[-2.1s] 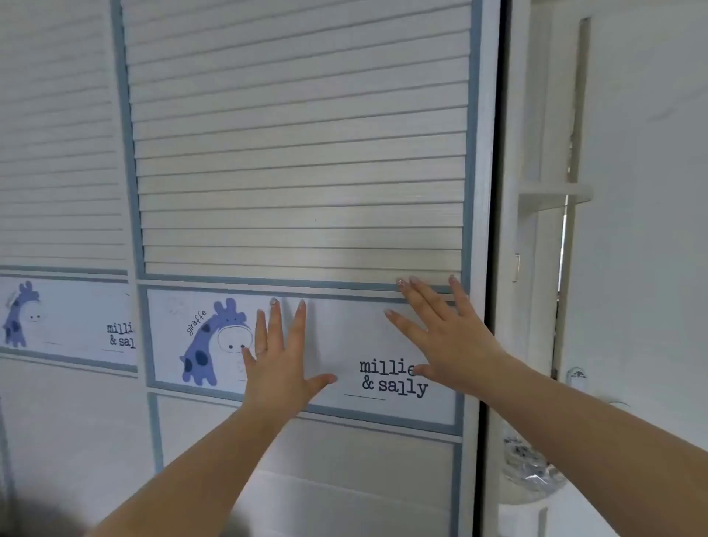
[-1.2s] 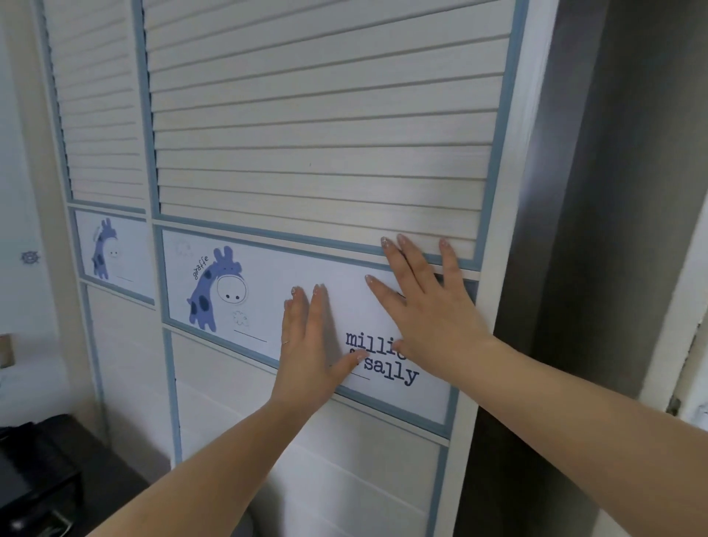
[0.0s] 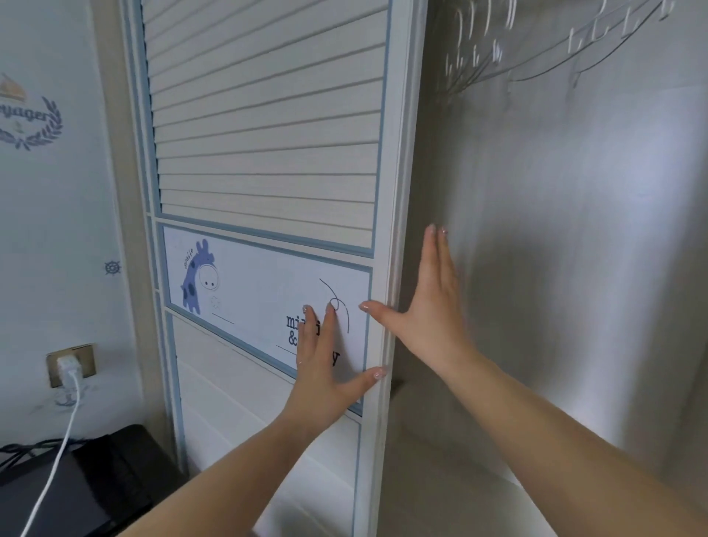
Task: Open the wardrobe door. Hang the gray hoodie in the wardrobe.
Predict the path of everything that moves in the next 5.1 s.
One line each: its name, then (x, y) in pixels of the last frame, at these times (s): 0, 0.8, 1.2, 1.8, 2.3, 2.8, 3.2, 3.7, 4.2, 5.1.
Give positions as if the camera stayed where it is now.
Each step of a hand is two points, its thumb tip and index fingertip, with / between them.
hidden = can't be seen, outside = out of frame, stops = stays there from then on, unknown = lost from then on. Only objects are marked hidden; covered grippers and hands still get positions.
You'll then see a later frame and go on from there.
white louvered sliding wardrobe door: (260, 210) (260, 204) (258, 210) (258, 234) hidden hidden hidden hidden hidden hidden
left hand: (385, 369)/(330, 303) (310, 347)/(285, 303) (300, 344)/(276, 302) (269, 371)/(262, 354) outside unknown
right hand: (358, 302)/(433, 220) (287, 291)/(338, 244) (278, 287)/(320, 249) (286, 314)/(322, 254) outside unknown

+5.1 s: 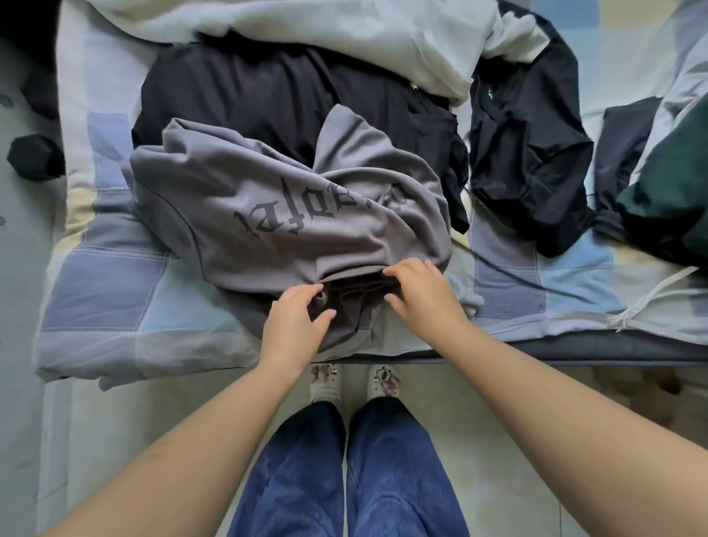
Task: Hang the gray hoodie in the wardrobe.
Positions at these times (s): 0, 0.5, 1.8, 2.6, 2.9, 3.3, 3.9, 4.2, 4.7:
gray hoodie: (293, 227) (328, 258) hidden hidden hidden hidden hidden hidden hidden
left hand: (329, 307)/(318, 280) (318, 271)/(311, 239) unknown
right hand: (386, 291)/(383, 264) (525, 268)/(509, 188) unknown

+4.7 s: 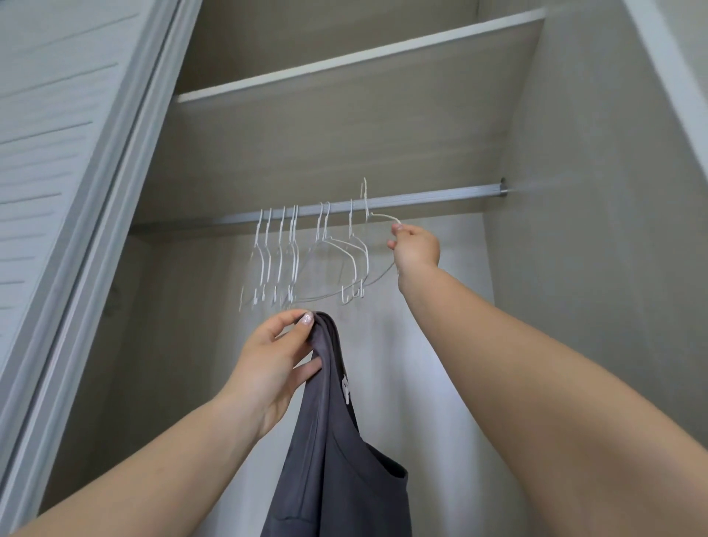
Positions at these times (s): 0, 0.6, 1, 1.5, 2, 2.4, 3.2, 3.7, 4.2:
gray hoodie: (337, 460) outside outside hidden hidden hidden hidden hidden hidden
white wire hanger: (371, 244) (379, 292) (387, 486) outside outside outside outside outside outside
left hand: (312, 318)/(319, 316) (287, 348)/(295, 347) outside outside outside outside outside outside outside
right hand: (399, 231)/(387, 228) (412, 262)/(402, 262) (481, 410)/(446, 421) outside outside outside outside unknown

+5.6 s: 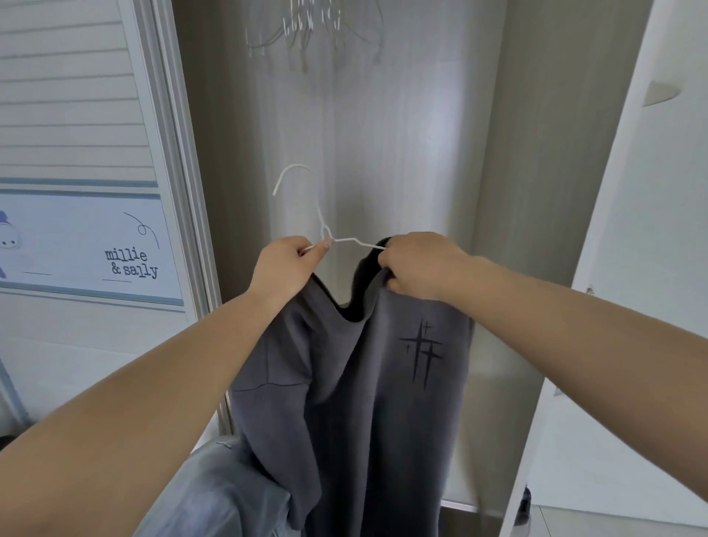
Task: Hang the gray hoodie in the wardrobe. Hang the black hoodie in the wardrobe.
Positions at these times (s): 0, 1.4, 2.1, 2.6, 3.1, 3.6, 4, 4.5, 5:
gray hoodie: (354, 404) (387, 347) (446, 188) (481, 97) (493, 88) (489, 103) (487, 141) (487, 141) hidden
white wire hanger: (337, 249) (385, 191) (453, 36) outside outside outside outside hidden hidden
left hand: (327, 239)/(296, 266) (344, 206)/(340, 178) (472, 112)/(460, 63) outside outside (490, 7)/outside (395, 70)/(395, 59) (233, 169)/(223, 154) unknown
right hand: (387, 270)/(389, 267) (433, 226)/(427, 222) (456, 78)/(455, 76) outside outside outside (398, 20)/outside (263, 168)/(256, 136) unknown

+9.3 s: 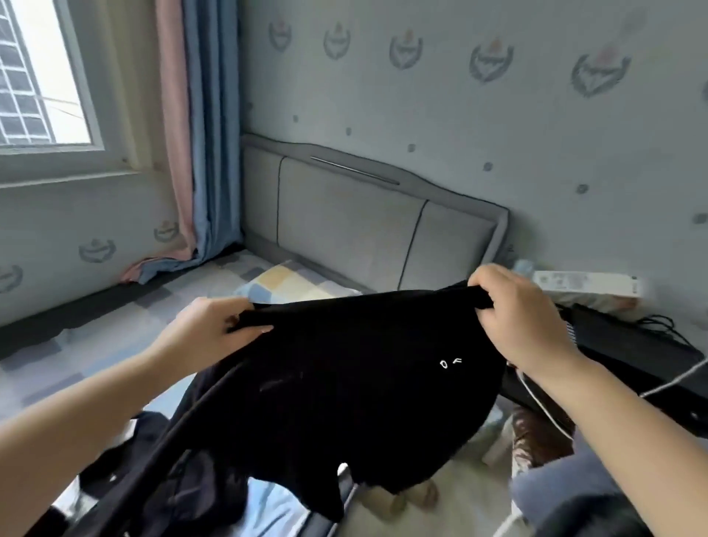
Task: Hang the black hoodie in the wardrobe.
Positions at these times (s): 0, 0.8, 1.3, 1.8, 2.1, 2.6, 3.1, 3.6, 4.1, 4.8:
black hoodie with white letters: (337, 393) outside hidden hidden hidden hidden hidden hidden outside outside
left hand: (272, 324)/(255, 325) outside outside unknown

